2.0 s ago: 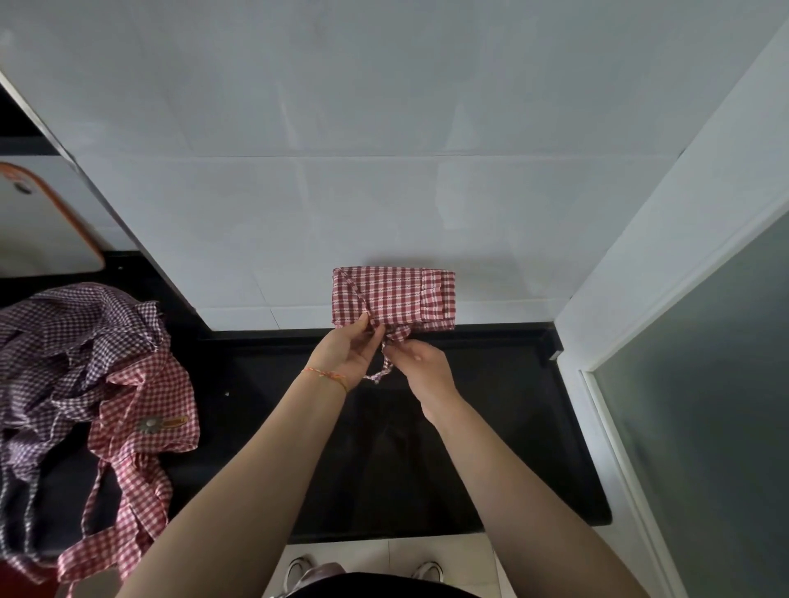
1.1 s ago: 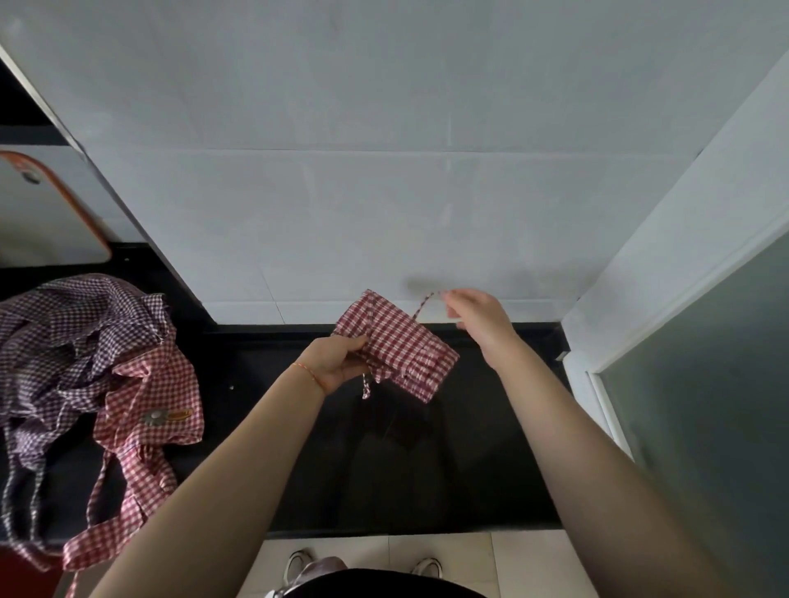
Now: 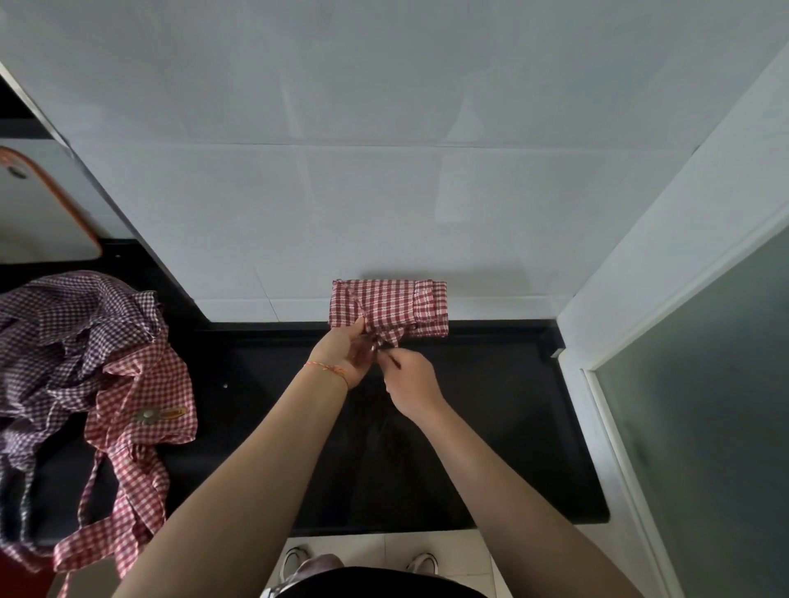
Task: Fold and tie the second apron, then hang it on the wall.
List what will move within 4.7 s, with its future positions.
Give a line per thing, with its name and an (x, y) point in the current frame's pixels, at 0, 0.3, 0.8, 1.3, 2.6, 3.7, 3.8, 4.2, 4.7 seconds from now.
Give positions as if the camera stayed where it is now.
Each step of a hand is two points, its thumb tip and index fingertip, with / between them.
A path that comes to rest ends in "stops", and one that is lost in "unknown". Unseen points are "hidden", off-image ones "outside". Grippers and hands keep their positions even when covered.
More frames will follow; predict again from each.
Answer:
dark red plaid apron: (390, 308) (383, 314) (397, 365) (403, 354) (396, 337) (377, 409) (377, 407) (377, 403) (381, 401)
left hand: (370, 322)/(372, 325) (365, 329)/(366, 328) (370, 347)/(379, 343) (369, 318)/(383, 334) (358, 290)/(398, 330) (387, 390)/(388, 390) (382, 386)/(382, 389) (379, 374)/(383, 373) (377, 377)/(387, 371)
right hand: (379, 354)/(373, 371) (377, 345)/(382, 363) (418, 335)/(428, 346) (429, 332)/(415, 343) (426, 331)/(411, 334) (395, 382)/(384, 382) (398, 382)/(387, 381) (397, 379)/(387, 377) (386, 367)/(381, 356)

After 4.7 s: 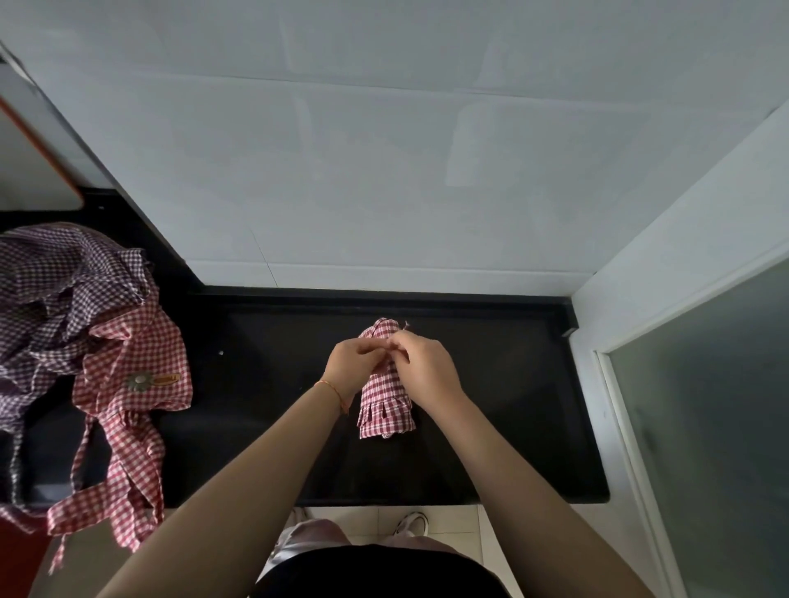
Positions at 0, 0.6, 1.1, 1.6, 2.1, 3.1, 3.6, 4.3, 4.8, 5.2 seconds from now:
dark red plaid apron: (386, 379) (392, 378) (427, 378) (433, 377) (433, 377) (434, 385) (430, 381) stops
left hand: (382, 352)/(393, 347) (408, 348)/(411, 362) (449, 351)/(453, 356) (459, 352)/(464, 357) (457, 350)/(460, 357) (450, 362)/(456, 360) (440, 372)/(443, 380) (420, 370)/(419, 377) (408, 369)/(410, 373) (441, 359)/(440, 367)
right hand: (393, 344)/(388, 331) (418, 342)/(414, 340) (453, 365)/(451, 361) (458, 361)/(453, 365) (460, 360)/(455, 356) (453, 360)/(454, 361) (461, 386)/(459, 380) (475, 380)/(474, 373) (457, 374)/(458, 372) (435, 373)/(437, 365)

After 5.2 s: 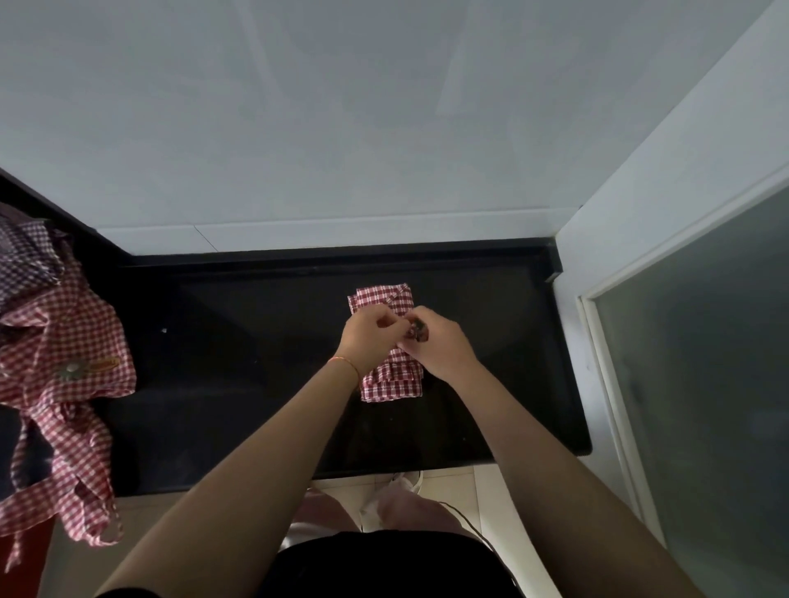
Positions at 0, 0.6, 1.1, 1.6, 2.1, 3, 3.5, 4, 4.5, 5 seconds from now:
left hand: (404, 321)/(403, 329) (408, 326)/(413, 325) (410, 331)/(412, 335) (415, 330)/(418, 337) (412, 327)/(414, 335) (405, 333)/(412, 335) (404, 333)/(407, 332) (409, 344)/(414, 339) (407, 341)/(409, 340) (406, 339)/(405, 336)
right hand: (399, 336)/(401, 327) (418, 321)/(419, 327) (403, 318)/(409, 329) (420, 330)/(410, 326) (416, 332)/(415, 326) (410, 344)/(411, 337) (408, 339)/(409, 330) (421, 341)/(413, 335) (416, 345)/(409, 346) (415, 344)/(410, 345)

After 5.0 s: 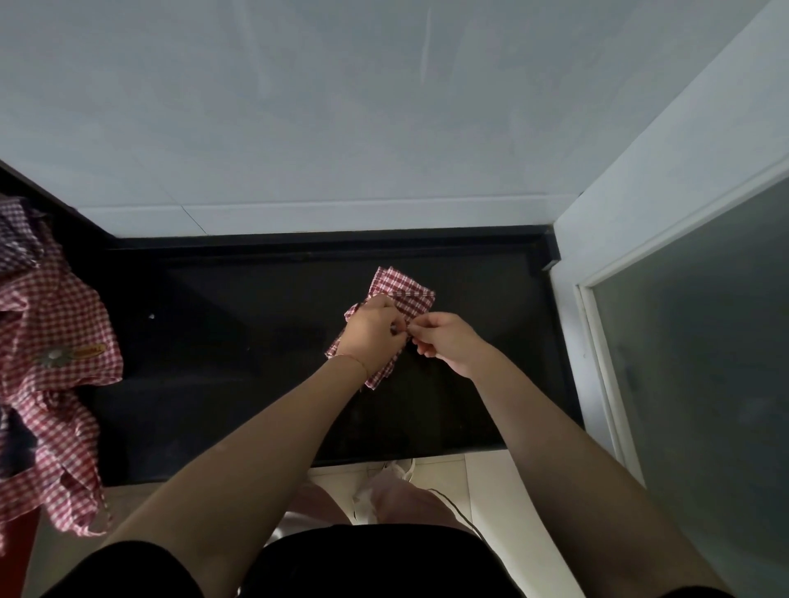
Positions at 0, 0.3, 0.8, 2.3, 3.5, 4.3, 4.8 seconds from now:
left hand: (402, 327)/(401, 324) (404, 328)/(402, 327) (408, 329)/(402, 330) (399, 336)/(395, 326) (390, 323)/(387, 325) (394, 343)/(387, 349) (392, 339)/(384, 340)
right hand: (412, 332)/(406, 333) (411, 331)/(405, 334) (416, 336)/(408, 337) (408, 338)/(410, 330) (411, 326)/(411, 325) (416, 331)/(416, 347) (411, 333)/(415, 347)

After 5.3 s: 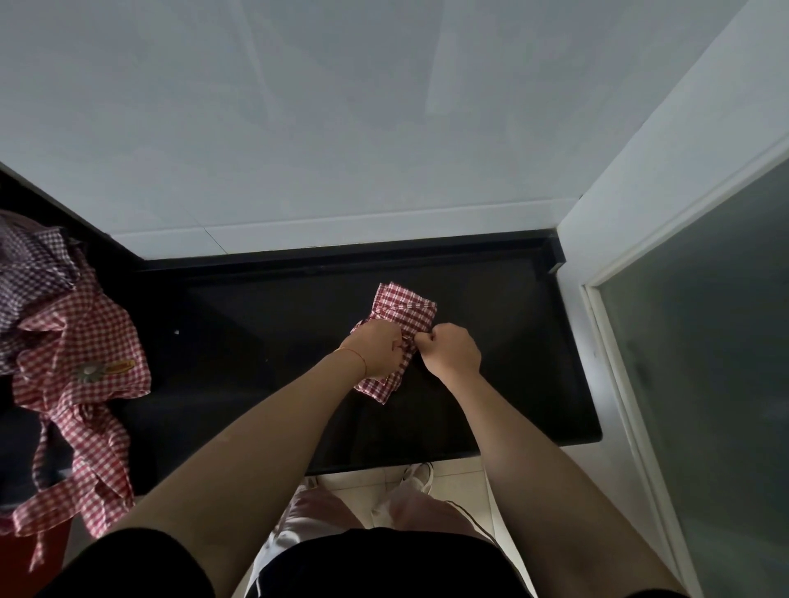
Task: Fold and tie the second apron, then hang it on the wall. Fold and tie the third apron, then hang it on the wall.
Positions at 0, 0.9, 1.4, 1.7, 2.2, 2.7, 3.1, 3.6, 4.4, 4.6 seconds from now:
dark red plaid apron: (392, 339) (310, 19) outside outside outside outside outside outside hidden hidden
red and white gingham apron: (81, 395) (81, 395) (81, 395) (81, 395) (81, 395) (81, 395) (81, 395) (81, 395) (50, 384) (40, 375)
purple gingham apron: (30, 276) (30, 276) (30, 276) (30, 276) (30, 276) (30, 276) (30, 276) (30, 276) (30, 276) (45, 325)
left hand: (399, 343)/(395, 354) outside unknown
right hand: (422, 333)/(428, 350) outside unknown

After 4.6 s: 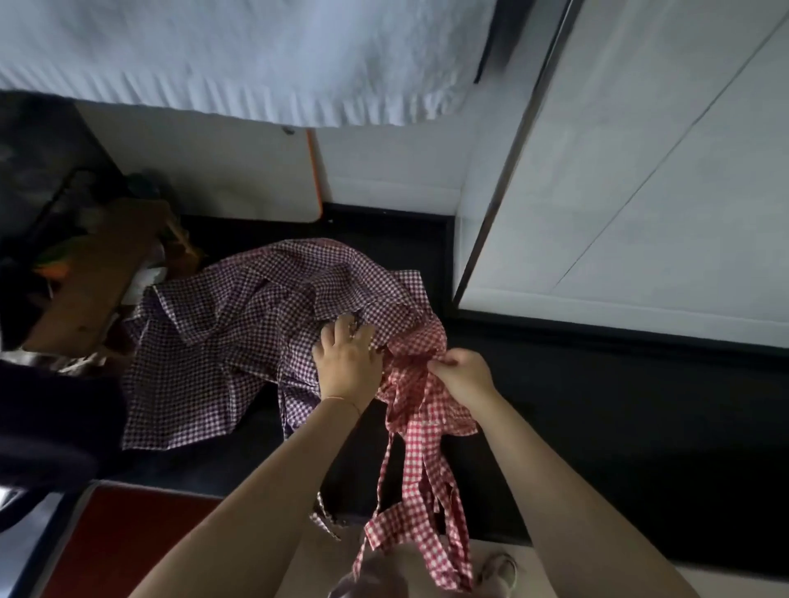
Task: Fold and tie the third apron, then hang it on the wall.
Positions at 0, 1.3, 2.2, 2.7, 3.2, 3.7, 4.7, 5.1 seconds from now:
red and white gingham apron: (422, 401) (484, 384) (521, 379) (513, 371) (537, 382) (520, 397) (764, 460) (746, 452)
purple gingham apron: (269, 333) (263, 338) (290, 321) (297, 325) (254, 320) (242, 308) stops
left hand: (373, 351)/(372, 330) (381, 326)/(386, 272) (350, 333)/(341, 307) (397, 363)/(417, 322) (323, 335)/(316, 308) (441, 403)/(438, 362) (591, 445)/(580, 387) (601, 473)/(586, 417)
right hand: (429, 361)/(431, 368) (484, 351)/(490, 333) (507, 352)/(522, 335) (427, 358)/(456, 308) (480, 347)/(485, 348) (483, 355)/(481, 346) outside (699, 467)/(695, 422)

